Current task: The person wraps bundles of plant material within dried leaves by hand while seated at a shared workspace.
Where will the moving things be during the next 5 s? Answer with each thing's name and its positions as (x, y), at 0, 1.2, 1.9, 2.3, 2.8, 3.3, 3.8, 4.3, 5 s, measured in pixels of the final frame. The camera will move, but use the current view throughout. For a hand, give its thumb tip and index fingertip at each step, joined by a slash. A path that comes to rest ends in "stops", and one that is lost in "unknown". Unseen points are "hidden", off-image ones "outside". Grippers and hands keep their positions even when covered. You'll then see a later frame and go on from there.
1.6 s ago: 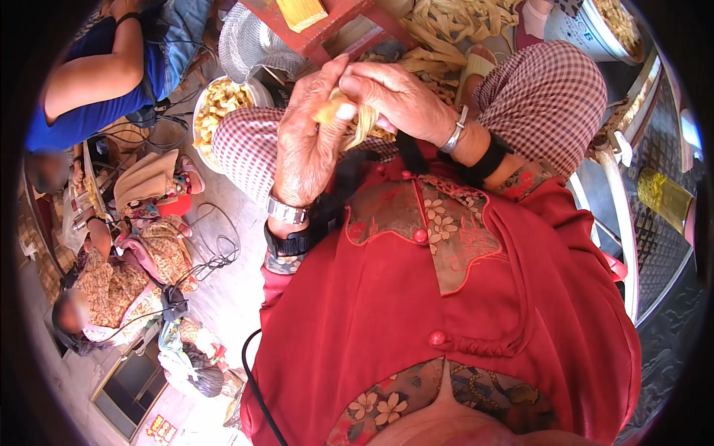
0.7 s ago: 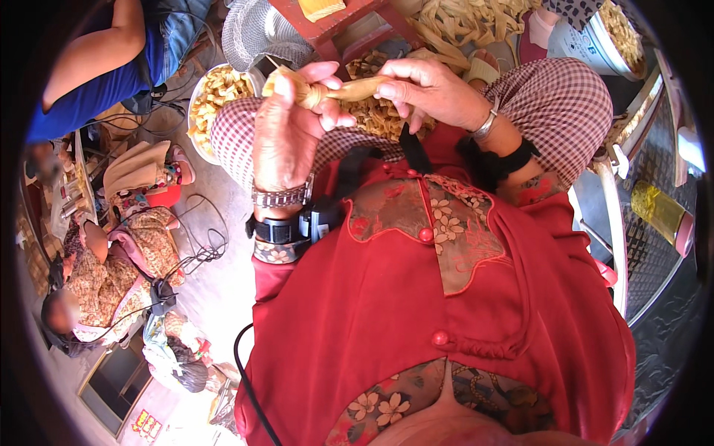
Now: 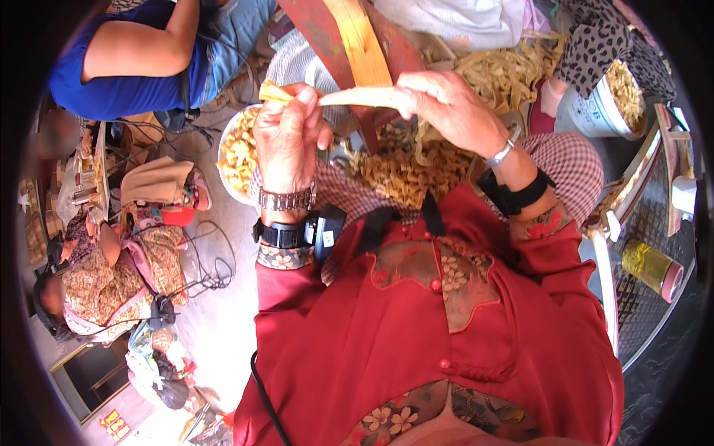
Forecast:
pale yellow dried leaf strip: (351, 97) (334, 237) (372, 176) (384, 184) (393, 179) (371, 150) (382, 160) (352, 68) (394, 61)
left hand: (305, 93)/(312, 93) (360, 138)/(376, 136) (370, 161)/(372, 153) (367, 188)/(378, 160) (371, 158)/(400, 154) (313, 136)/(361, 131) (371, 147)/(367, 146) (309, 68)/(315, 65) (351, 89)/(350, 101)
right hand: (400, 94)/(407, 105) (350, 240)/(350, 227) (375, 161)/(370, 179) (392, 167)/(380, 169) (410, 140)/(396, 137) (416, 152)/(409, 154) (398, 177)/(399, 175) (398, 69)/(408, 75) (414, 74)/(408, 76)

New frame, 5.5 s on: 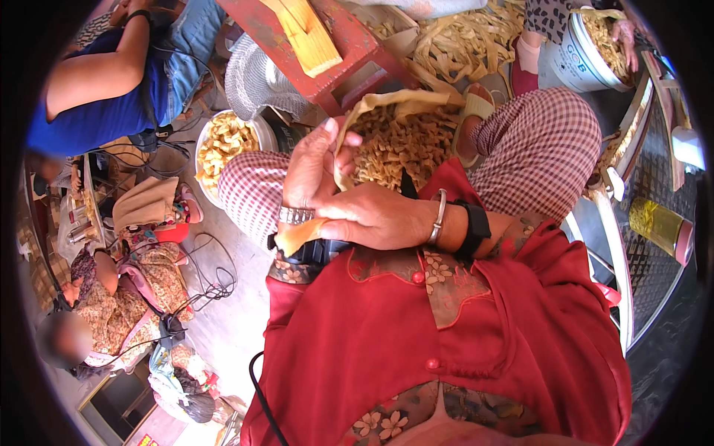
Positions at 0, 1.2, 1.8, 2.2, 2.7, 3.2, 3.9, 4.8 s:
pale yellow dried leaf strip: (340, 167) (353, 185) (363, 178) (351, 169) (347, 155) (323, 145) (343, 11) (352, 133)
left hand: (332, 123)/(350, 122) (328, 177)/(342, 140) (346, 158)/(367, 136) (317, 144)/(369, 143) (325, 132)/(346, 134) (274, 139)/(278, 137) (269, 24)/(277, 42) (316, 139)/(333, 144)
right hand: (325, 233)/(326, 225) (361, 160)/(353, 152) (368, 135)/(369, 114) (403, 105)/(393, 118) (369, 147)/(368, 147) (368, 144)/(384, 149) (359, 11)/(372, 18) (361, 157)/(348, 161)

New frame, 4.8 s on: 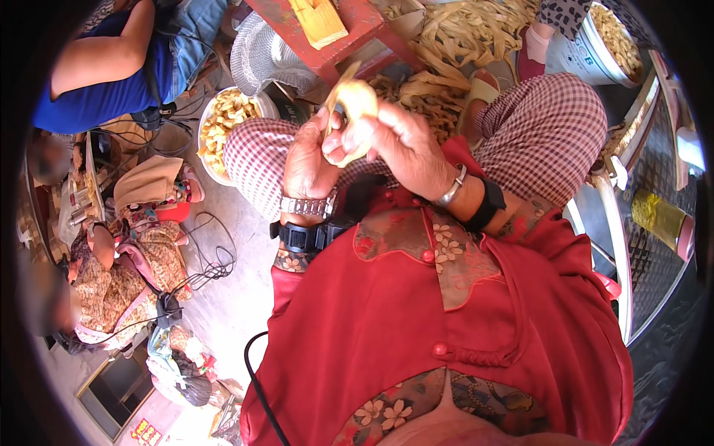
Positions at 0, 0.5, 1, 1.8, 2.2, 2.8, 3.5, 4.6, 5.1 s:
pale yellow dried leaf strip: (356, 103) (356, 120) (356, 142) (373, 127) (358, 115) (352, 122) (375, 147) (401, 105) (402, 92)
left hand: (320, 109)/(337, 115) (346, 123)/(343, 121) (339, 121)/(334, 111) (365, 114)/(377, 97) (299, 97)/(349, 95) (328, 115)/(340, 114) (293, 210)/(344, 149) (404, 112)/(413, 99) (400, 84)/(400, 79)
right hand: (364, 124)/(351, 129) (362, 96)/(360, 100) (363, 122)/(358, 119) (385, 99)/(368, 100) (436, 74)/(411, 90) (380, 124)/(385, 116) (422, 109)/(411, 97) (407, 113)/(393, 94) (411, 105)/(416, 105)

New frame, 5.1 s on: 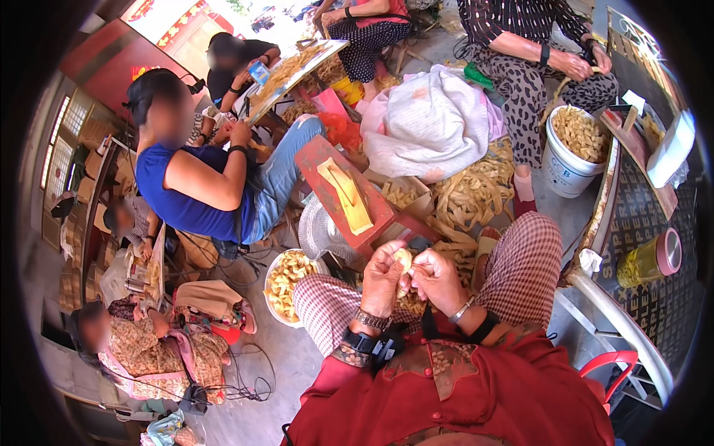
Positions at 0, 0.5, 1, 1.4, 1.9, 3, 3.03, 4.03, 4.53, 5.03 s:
pale yellow dried leaf strip: (404, 261) (408, 257) (406, 258) (410, 268) (412, 272) (409, 276) (409, 277) (416, 254) (420, 270) (420, 263)
left hand: (401, 256)/(402, 252) (409, 257)/(411, 257) (408, 263)/(411, 258) (411, 274)/(413, 268) (406, 275)/(405, 268) (410, 275)/(405, 270) (410, 275)/(406, 270) (409, 263)/(412, 255) (412, 273)/(423, 264) (412, 278)/(407, 242)
right hand: (411, 269)/(414, 269) (413, 270)/(411, 261) (417, 267)/(413, 256) (416, 267)/(418, 258) (418, 271)/(421, 266) (414, 268)/(411, 273) (415, 268)/(412, 273) (439, 233)/(431, 259) (424, 250)/(440, 270) (430, 242)/(415, 268)

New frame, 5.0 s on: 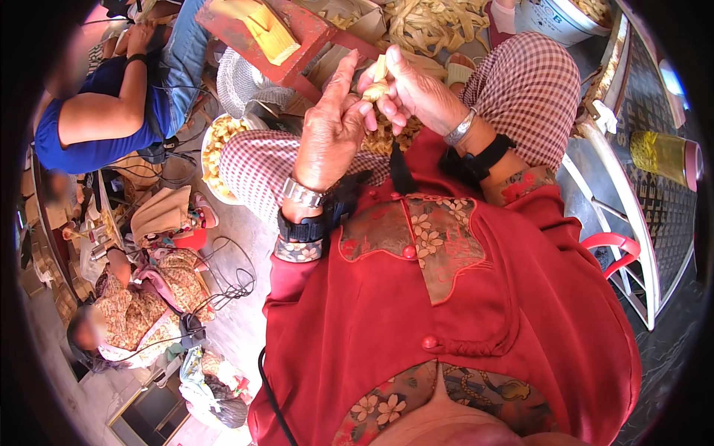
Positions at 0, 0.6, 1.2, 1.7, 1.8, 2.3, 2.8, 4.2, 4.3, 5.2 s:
pale yellow dried leaf strip: (377, 86) (378, 90) (380, 85) (370, 84) (369, 87) (356, 65) (328, 38) (294, 27) (320, 29) hidden
left hand: (367, 107)/(352, 60) (363, 111)/(354, 77) (368, 111)/(366, 83) (364, 108)/(363, 84) (364, 107)/(364, 83) (336, 91)/(352, 67) (316, 65)/(304, 31) (221, 37)/(247, 41) (238, 43)/(264, 52) (361, 122)/(359, 99)
right hand: (389, 53)/(371, 95) (363, 99)/(363, 107) (376, 82)/(374, 88) (367, 88)/(362, 96) (370, 82)/(364, 94) (372, 28)/(361, 53) (322, 34)/(318, 42) (284, 9)/(293, 22) (307, 13)/(317, 26) (428, 73)/(436, 78)

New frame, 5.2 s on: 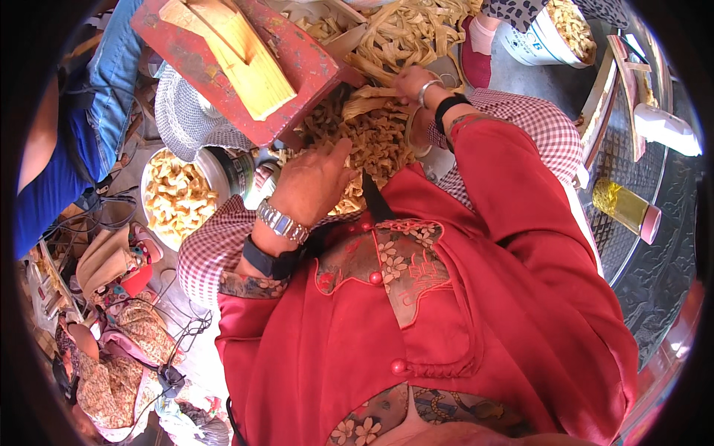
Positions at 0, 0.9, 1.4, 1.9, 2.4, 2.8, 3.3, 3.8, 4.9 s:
bunch of long dried leaf strips: (377, 94) (367, 77) (376, 73) (394, 71) (423, 84) (449, 69) (478, 54) (504, 27) (415, 95)
left hand: (349, 173)/(345, 143) (348, 170)/(346, 138) (353, 161)/(353, 130) (361, 157)/(354, 138) (365, 147)/(359, 127) (365, 144)/(359, 124) (363, 142)/(360, 118) (365, 143)/(362, 120) (370, 147)/(366, 126)
right hand: (393, 89)/(400, 93) (379, 92)/(382, 79) (384, 92)/(389, 91) (408, 67)/(407, 73) (440, 42)/(437, 47) (470, 23)/(465, 32) (535, 17)/(525, 16) (620, 29)/(613, 23) (393, 166)/(386, 155)

